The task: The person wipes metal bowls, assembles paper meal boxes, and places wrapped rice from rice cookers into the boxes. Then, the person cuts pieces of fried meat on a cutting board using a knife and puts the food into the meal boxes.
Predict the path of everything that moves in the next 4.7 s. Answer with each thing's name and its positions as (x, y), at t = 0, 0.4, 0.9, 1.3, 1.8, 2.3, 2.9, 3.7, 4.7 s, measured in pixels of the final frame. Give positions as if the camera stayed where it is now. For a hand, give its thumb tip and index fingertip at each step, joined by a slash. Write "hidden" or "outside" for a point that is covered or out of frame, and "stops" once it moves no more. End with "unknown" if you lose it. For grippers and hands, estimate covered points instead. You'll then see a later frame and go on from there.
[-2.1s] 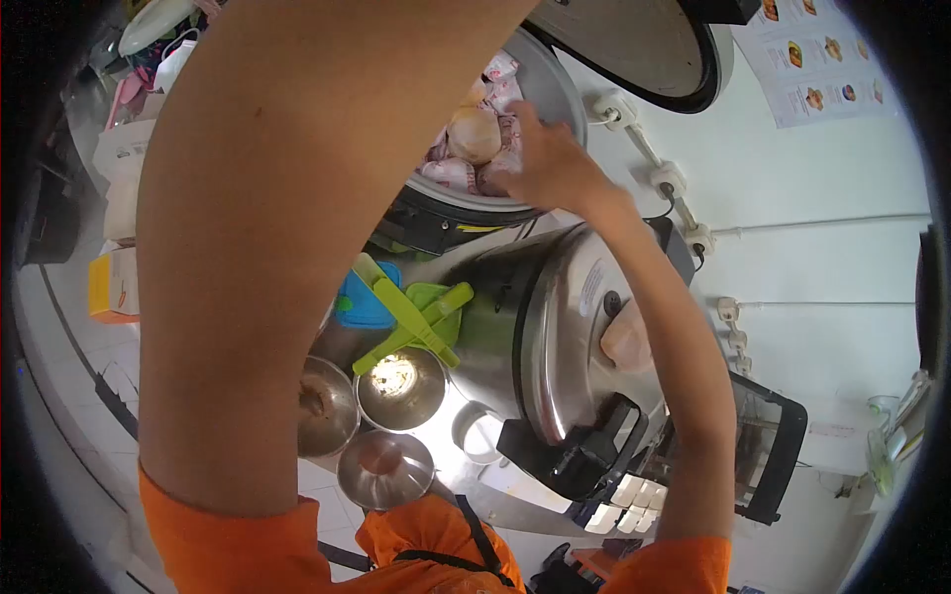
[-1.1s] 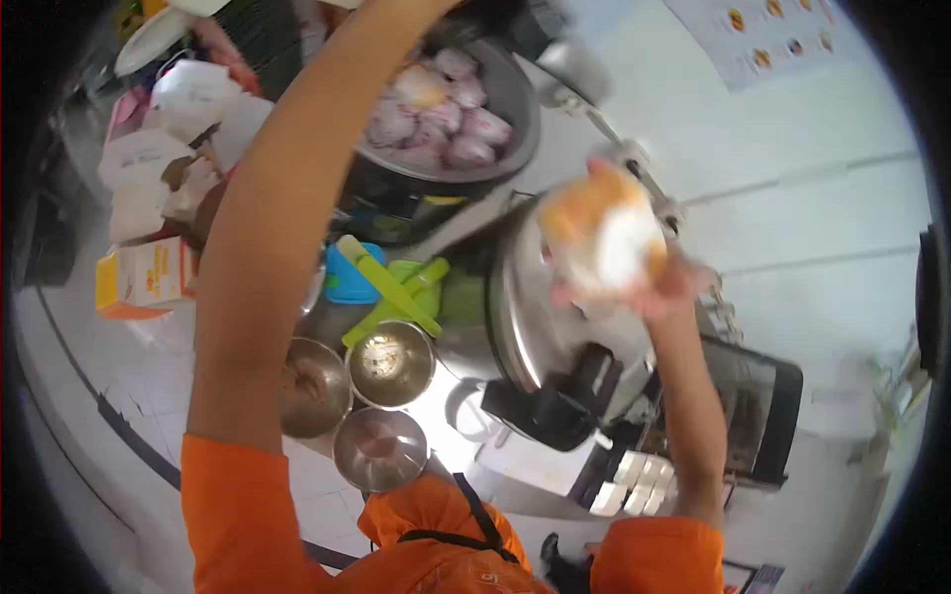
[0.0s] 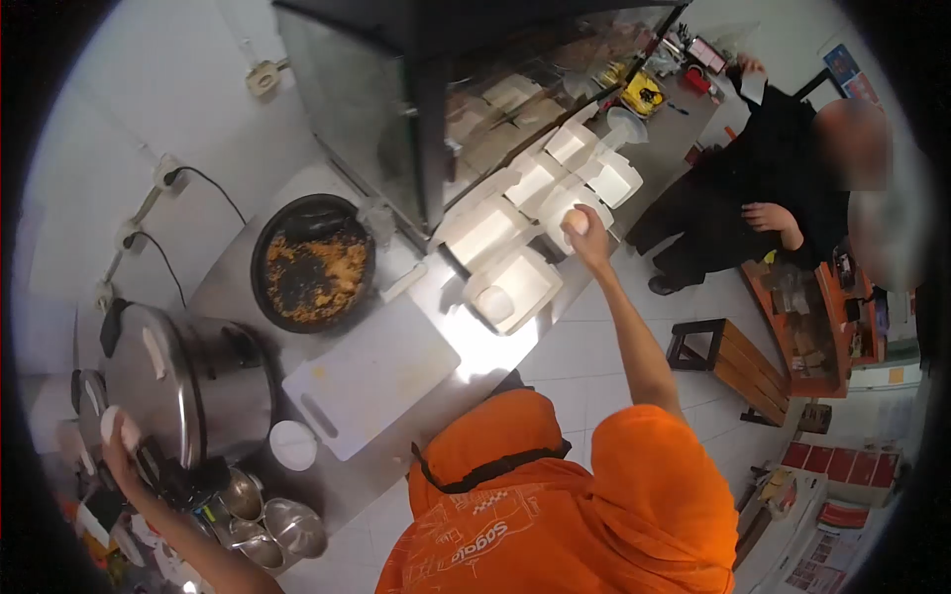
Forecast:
orange-tinted wrapped rice ball: (575, 221) (555, 232) stops
pale wrapped rice ball: (119, 429) (261, 364) (585, 244) (585, 229) (599, 203) (602, 181) stops
left hand: (116, 414)/(114, 411) (248, 356)/(252, 340) (607, 258)/(576, 226) (598, 238)/(563, 209) (574, 220)/(561, 205) (393, 253)/(384, 253) (353, 242)/(355, 243) (326, 322)/(325, 314) (466, 308)/(463, 300)
right hand: (564, 226)/(574, 208) (567, 222)/(578, 203) (588, 263)/(591, 219) (573, 248)/(574, 218) (586, 209)/(595, 190) (585, 182)/(597, 180) (512, 280)/(504, 272) (403, 283)/(388, 292) (443, 248)/(396, 274)

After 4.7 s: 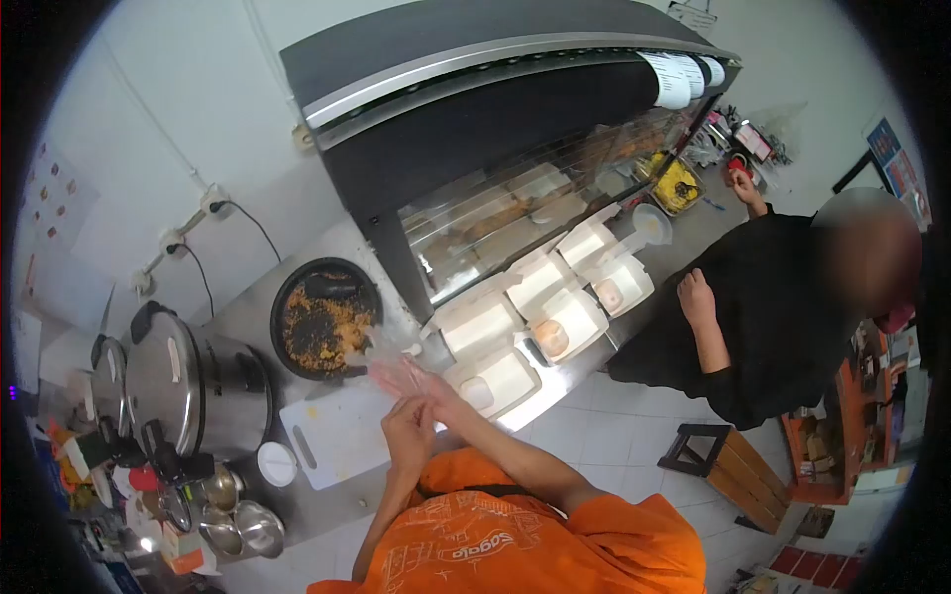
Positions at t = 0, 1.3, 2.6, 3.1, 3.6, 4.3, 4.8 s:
fried meat cutlet: hidden hidden (484, 193) (382, 396) (371, 423) stops
white-handled kitchen knife: (383, 362) (383, 362) (383, 362) (383, 362) (382, 362) (372, 431) (398, 440)
left hand: (425, 404)/(423, 397) (367, 466)/(352, 452) (384, 502)/(378, 495) (395, 504)/(382, 490) (379, 541)/(387, 533) (310, 479)/(311, 475) (334, 394)/(339, 405)
right hand: (418, 348)/(377, 359) (484, 256)/(494, 252) (514, 182)/(496, 174) (388, 403)/(379, 384) (391, 368)/(376, 356) (385, 459)/(387, 455) (395, 459)/(393, 448)

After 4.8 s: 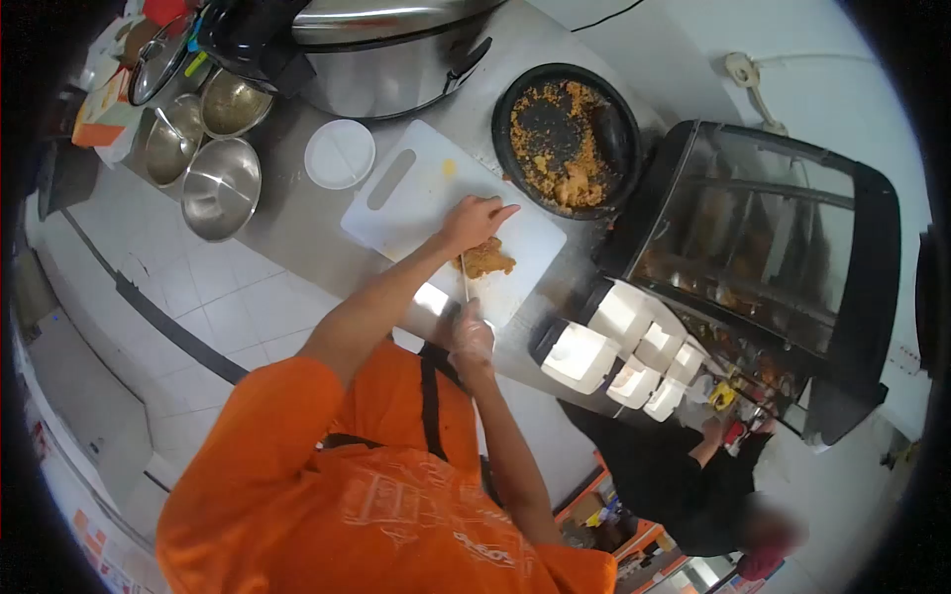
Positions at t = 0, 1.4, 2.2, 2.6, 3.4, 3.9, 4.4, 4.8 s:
fried meat cutlet: (486, 260) (486, 260) (486, 260) (480, 253) (568, 356) (605, 378) (613, 382) (617, 386)
white-handled kitchen knife: (465, 282) (497, 287) (518, 286) stops
white paper slip: hidden hidden hidden hidden hidden (545, 270) (589, 370) (593, 376)
left hand: (516, 209)/(494, 213) (558, 228)/(534, 234) (516, 223)/(512, 233) (325, 279)/(324, 292) (527, 269)/(537, 250) (541, 276)/(553, 255) (586, 369)/(584, 364) (582, 376)/(599, 371)
right hand: (462, 309)/(469, 296) (498, 321)/(506, 313) (516, 325)/(519, 324) (495, 258)/(513, 244) (561, 353)/(568, 352) (603, 406)/(606, 404) (604, 393)/(607, 386) (603, 396)/(605, 391)

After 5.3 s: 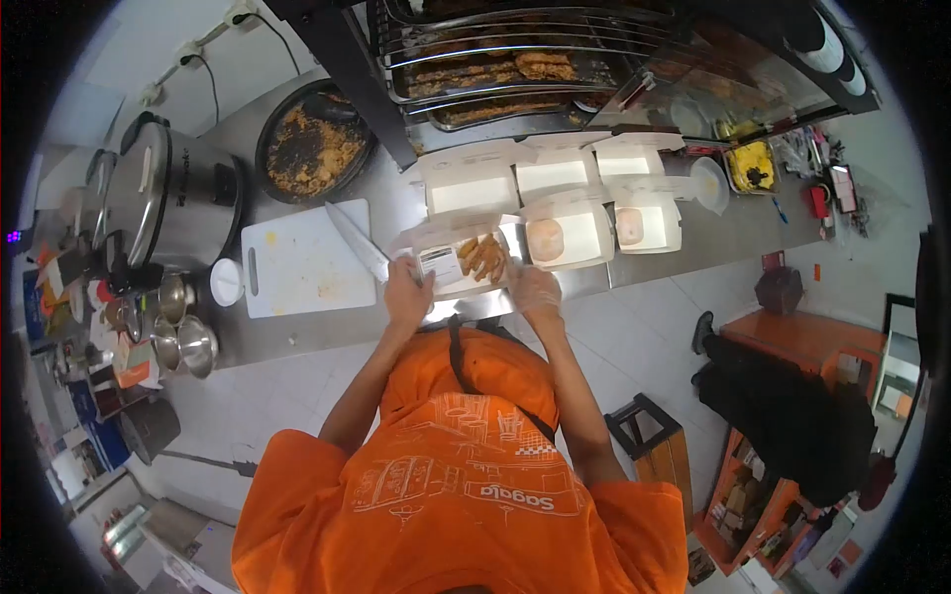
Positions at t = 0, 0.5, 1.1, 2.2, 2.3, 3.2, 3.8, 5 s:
fried meat cutlet: (481, 257) (498, 274) (723, 293) (723, 235) stops
white paper meal box: (462, 263) (474, 276) (713, 283) (720, 228) stops
white paper slip: (441, 267) (455, 279) (701, 278) hidden hidden hidden hidden hidden
left hand: (428, 269)/(418, 266) (436, 275)/(425, 290) (687, 269)/(680, 269) (436, 347)/(434, 355) (391, 334)/(392, 340) (282, 294)/(278, 285) (249, 349)/(243, 338) (215, 303)/(211, 297)
right hand: (514, 274)/(518, 278) (525, 296)/(525, 303) (738, 312)/(736, 316) (554, 254)/(540, 242) (521, 261)/(509, 248) (341, 282)/(340, 273) (283, 297)/(292, 283) (246, 327)/(259, 314)

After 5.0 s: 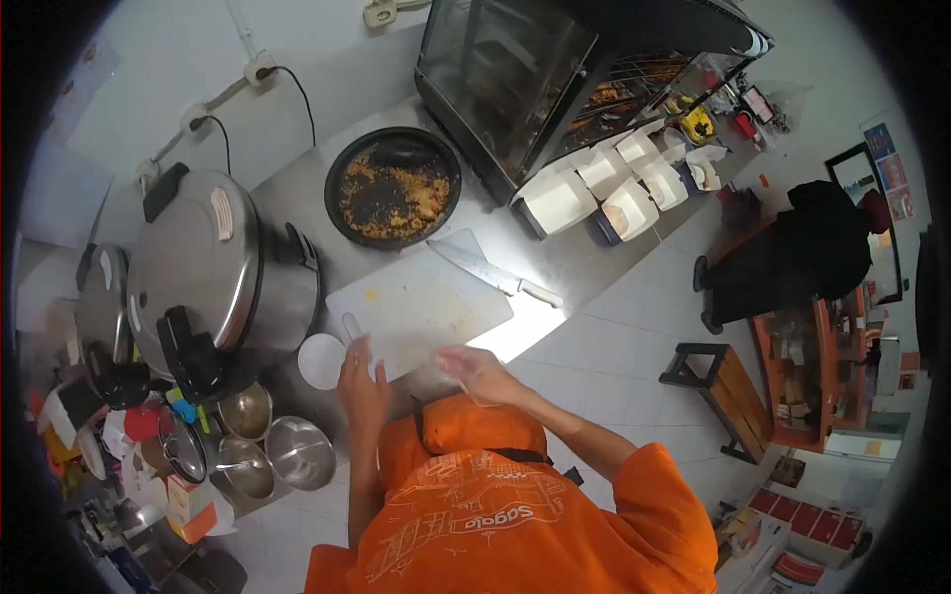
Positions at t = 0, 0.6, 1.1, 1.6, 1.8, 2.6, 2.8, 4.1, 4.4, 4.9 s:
left hand: (377, 356)/(367, 353) (542, 303)/(530, 302) (556, 287)/(558, 277) (482, 312)/(476, 299) (484, 316)/(479, 302) (447, 359)/(436, 346) (445, 360)/(432, 347) (435, 381)/(420, 370) (419, 408)/(403, 400) (412, 361)/(403, 352)
right hand: (444, 360)/(437, 350) (512, 230)/(465, 233) (613, 161)/(601, 145) (647, 59)/(651, 54) (605, 40)/(606, 31) (620, 35)/(624, 27) (625, 35)/(631, 27) (449, 278)/(447, 270) (476, 285)/(482, 269) (519, 308)/(514, 302)

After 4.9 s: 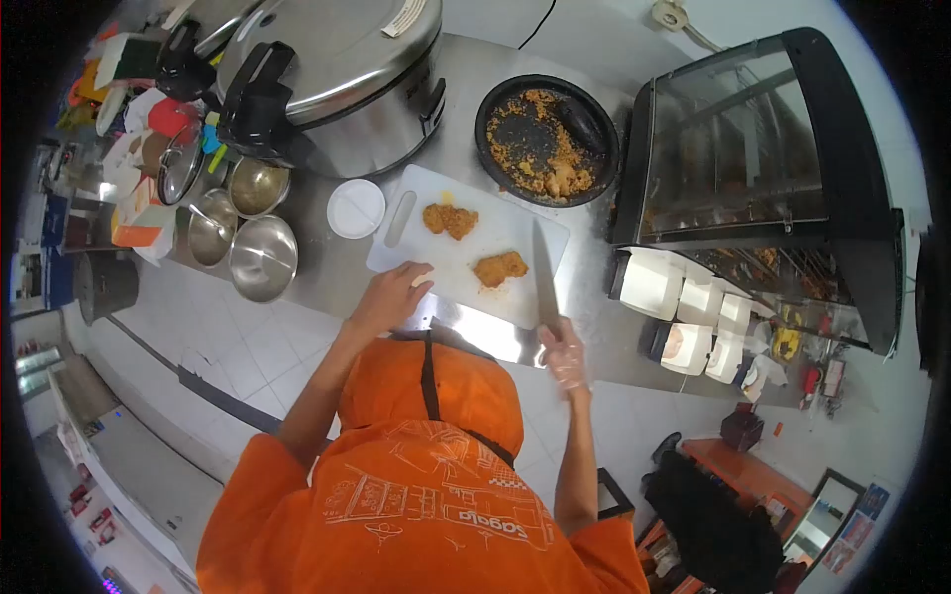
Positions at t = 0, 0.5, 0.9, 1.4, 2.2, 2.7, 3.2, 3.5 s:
white-handled kitchen knife: (547, 294) (492, 295) (486, 290) (497, 292) (507, 296) (520, 296) (559, 286) (573, 277)
left hand: (429, 285)/(429, 270) (518, 232)/(513, 229) (527, 259)/(519, 250) (547, 232)/(525, 236) (562, 246)/(543, 250) (569, 251)/(553, 251) (479, 235)/(474, 230) (368, 281)/(363, 277)
right hand: (546, 332)/(548, 323) (496, 323)/(504, 324) (482, 320)/(491, 314) (494, 319)/(502, 313) (497, 320)/(509, 317) (512, 324)/(523, 319) (554, 312)/(560, 319) (496, 267)/(525, 251)

